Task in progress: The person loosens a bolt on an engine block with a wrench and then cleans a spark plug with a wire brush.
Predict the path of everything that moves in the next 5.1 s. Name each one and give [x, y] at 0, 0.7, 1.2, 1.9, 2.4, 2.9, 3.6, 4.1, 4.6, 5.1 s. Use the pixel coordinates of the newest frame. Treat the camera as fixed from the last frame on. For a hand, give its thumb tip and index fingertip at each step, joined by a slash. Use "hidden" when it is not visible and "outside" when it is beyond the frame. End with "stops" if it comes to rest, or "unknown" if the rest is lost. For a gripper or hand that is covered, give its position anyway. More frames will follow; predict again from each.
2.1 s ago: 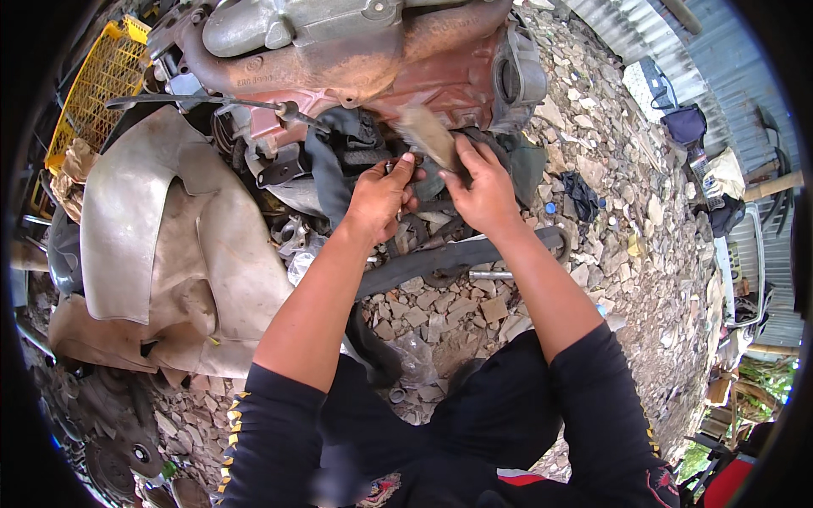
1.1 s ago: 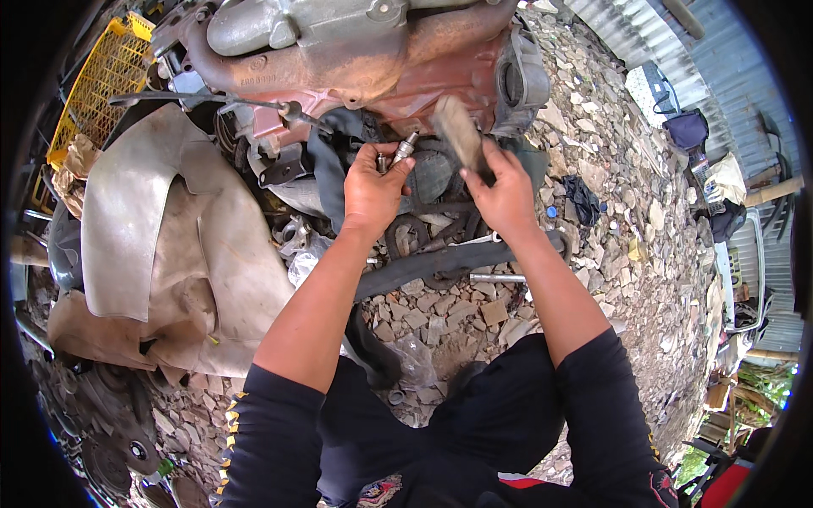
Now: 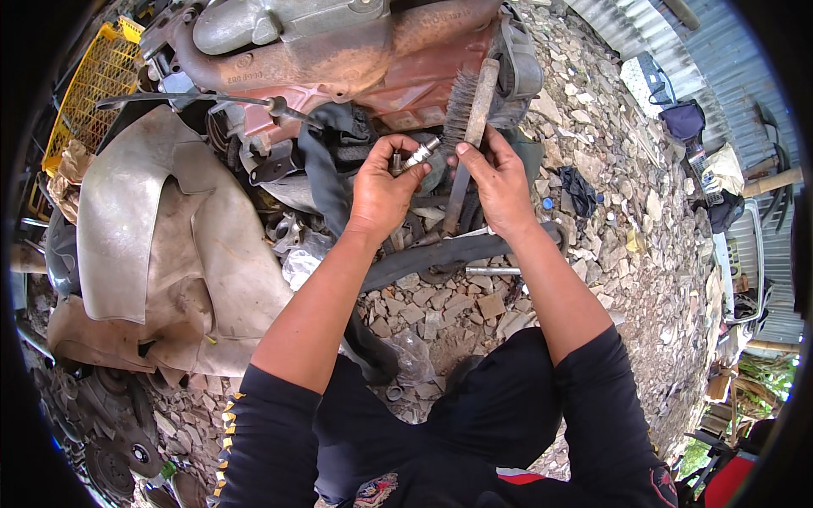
wooden-handled wire brush: [474, 124] [480, 118] [456, 131] [438, 116] [437, 124] [449, 123] [437, 145] [456, 102] [441, 140] [444, 124]
spark plug with white insulator: [422, 152] [426, 138] [399, 133] [412, 141] [404, 137] [393, 128] [387, 131] [396, 136] [394, 138] [407, 131]
spark plug with white insulator: [396, 163] [401, 155] [374, 150] hidden hidden hidden [376, 199] [377, 200] [372, 202] [374, 148]
left hand: [427, 169]/[417, 150] [434, 154]/[421, 130] [407, 141]/[398, 134] [410, 141]/[409, 141] [398, 139]/[405, 151] [380, 135]/[390, 147] [375, 137]/[389, 157] [384, 141]/[392, 161] [380, 140]/[390, 159] [403, 138]/[397, 146]
right hand: [460, 147]/[462, 123] [467, 141]/[472, 119] [464, 167]/[481, 138] [442, 154]/[465, 122] [445, 163]/[460, 131] [456, 163]/[470, 132] [450, 172]/[462, 144] [447, 142]/[466, 114] [452, 175]/[464, 145] [451, 159]/[467, 126]

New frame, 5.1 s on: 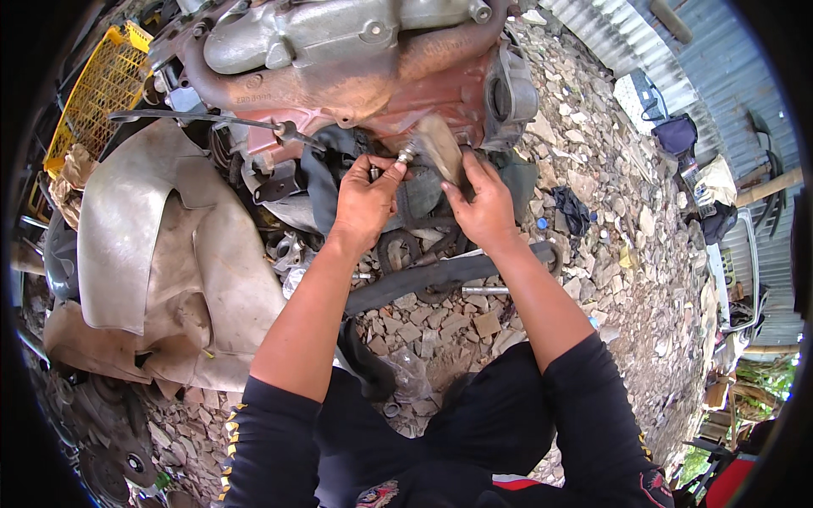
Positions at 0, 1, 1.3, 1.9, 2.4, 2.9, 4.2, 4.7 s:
wooden-handled wire brush: [441, 150] [433, 146] [430, 133] [454, 130] [448, 165] [431, 149] [484, 164] [472, 157]
spark plug with white insulator: [405, 156] [398, 154] [392, 161] [397, 166] [400, 164] [397, 168] [437, 188] [430, 221]
spark plug with white insulator: [373, 173] [363, 172] [371, 192] [385, 230] [384, 229] [384, 231] [411, 200] [414, 218]
left hand: [402, 164]/[395, 170] [396, 159]/[389, 161] [370, 153]/[378, 170] [384, 165]/[392, 189] [388, 162]/[392, 187] [384, 162]/[389, 188] [447, 209]/[421, 205] [427, 196]/[428, 180]
right hand: [448, 184]/[463, 152] [436, 185]/[451, 161] [431, 178]/[450, 144] [444, 174]/[460, 141] [458, 194]/[469, 166] [439, 181]/[451, 150] [455, 172]/[471, 161] [444, 173]/[456, 164]

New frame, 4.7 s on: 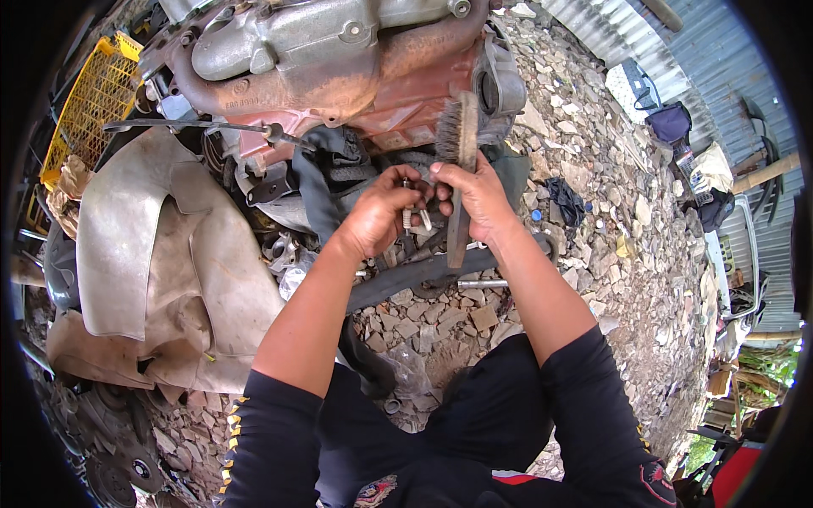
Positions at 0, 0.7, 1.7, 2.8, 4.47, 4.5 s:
wooden-handled wire brush: [462, 150] [479, 174] [424, 135] [434, 154] [424, 155] [427, 145]
spark plug with white insulator: [424, 216] [454, 241] stops
spark plug with white insulator: [406, 213] [399, 196] [408, 174] [382, 158] [379, 149] [378, 150]
left hand: [418, 191]/[419, 175] [399, 178]/[401, 167] [405, 178]/[406, 170] [378, 162]/[388, 162] [365, 152]/[375, 172] [363, 152]/[373, 173]
right hand: [434, 167]/[447, 158] [474, 160]/[470, 166] [425, 173]/[446, 134] [444, 184]/[455, 152] [430, 178]/[442, 145] [435, 176]/[448, 145]

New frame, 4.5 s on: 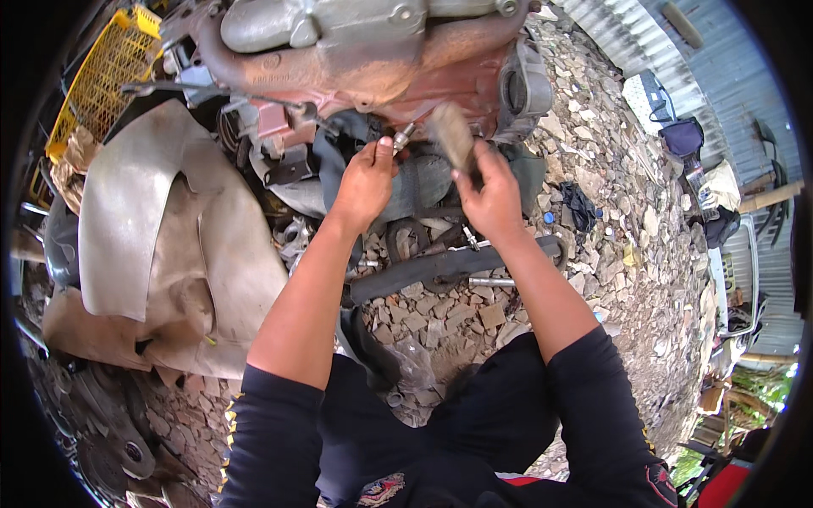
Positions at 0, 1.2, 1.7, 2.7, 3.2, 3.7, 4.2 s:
wooden-handled wire brush: [453, 138] [452, 151] [468, 125] [438, 120] [452, 141] [436, 132] [467, 130]
left hand: [387, 140]/[394, 162] [392, 144]/[410, 164] [410, 145]/[411, 150] [400, 146]/[402, 166] [393, 135]/[402, 160] [394, 138]/[409, 164] [392, 138]/[408, 157]
right hand: [459, 170]/[475, 139] [460, 175]/[475, 143] [462, 164]/[483, 135] [443, 159]/[463, 128] [459, 165]/[476, 138] [439, 166]/[458, 131] [467, 166]/[485, 138]

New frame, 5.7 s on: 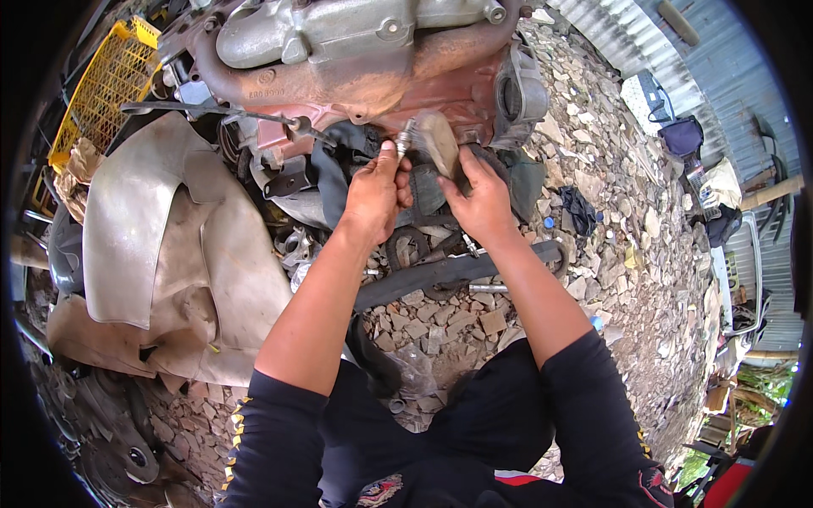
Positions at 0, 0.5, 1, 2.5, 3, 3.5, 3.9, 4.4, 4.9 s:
wooden-handled wire brush: [440, 147] [467, 130] [446, 155] [448, 134] [452, 130] [449, 153] [452, 154] [457, 162] [468, 162]
spark plug with white insulator: [403, 141] [405, 146] [402, 154] [420, 154] [408, 139] [406, 140] [446, 98] outside hidden
left hand: [387, 140]/[404, 166] [389, 148]/[391, 178] [392, 152]/[389, 183] [412, 164]/[412, 151] [397, 151]/[397, 149] [393, 152]/[401, 150] [409, 124]/[406, 86] outside outside
right hand: [444, 180]/[460, 150] [460, 164]/[476, 137] [455, 184]/[468, 154] [448, 175]/[470, 143] [446, 172]/[466, 140] [461, 185]/[472, 157] [460, 183]/[473, 156] [463, 193]/[477, 162] [470, 194]/[486, 170]

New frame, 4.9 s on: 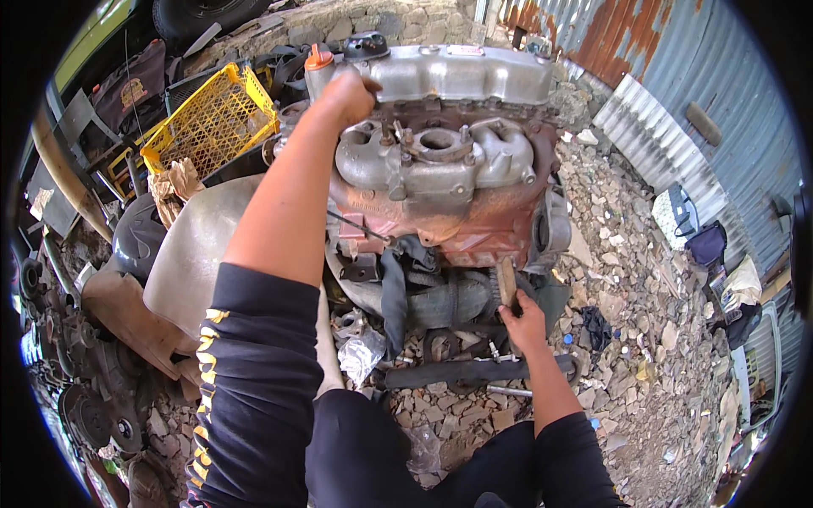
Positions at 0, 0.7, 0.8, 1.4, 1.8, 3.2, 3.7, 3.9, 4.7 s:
wooden-handled wire brush: [506, 282] [496, 340] [494, 342] [511, 341] [505, 295] [488, 296] [493, 286] [507, 258] [495, 282]
spark plug with white insulator: [494, 351] [493, 349] [493, 349] [493, 348] [477, 297] [464, 270] stops
left hand: [367, 100]/[380, 90] [457, 346]/[462, 334] [447, 348]/[454, 336] [458, 343]/[458, 332] [482, 305]/[485, 302] [460, 277]/[459, 269] [456, 274]/[461, 270] [459, 276]/[463, 272] [450, 271]/[463, 285]
right hand: [503, 308]/[519, 290] [505, 362]/[509, 341] [502, 365]/[507, 345] [498, 357]/[509, 342] [484, 318]/[497, 297] [494, 312]/[506, 293] [498, 303]/[510, 283] [496, 288]/[512, 266] [499, 300]/[511, 279]

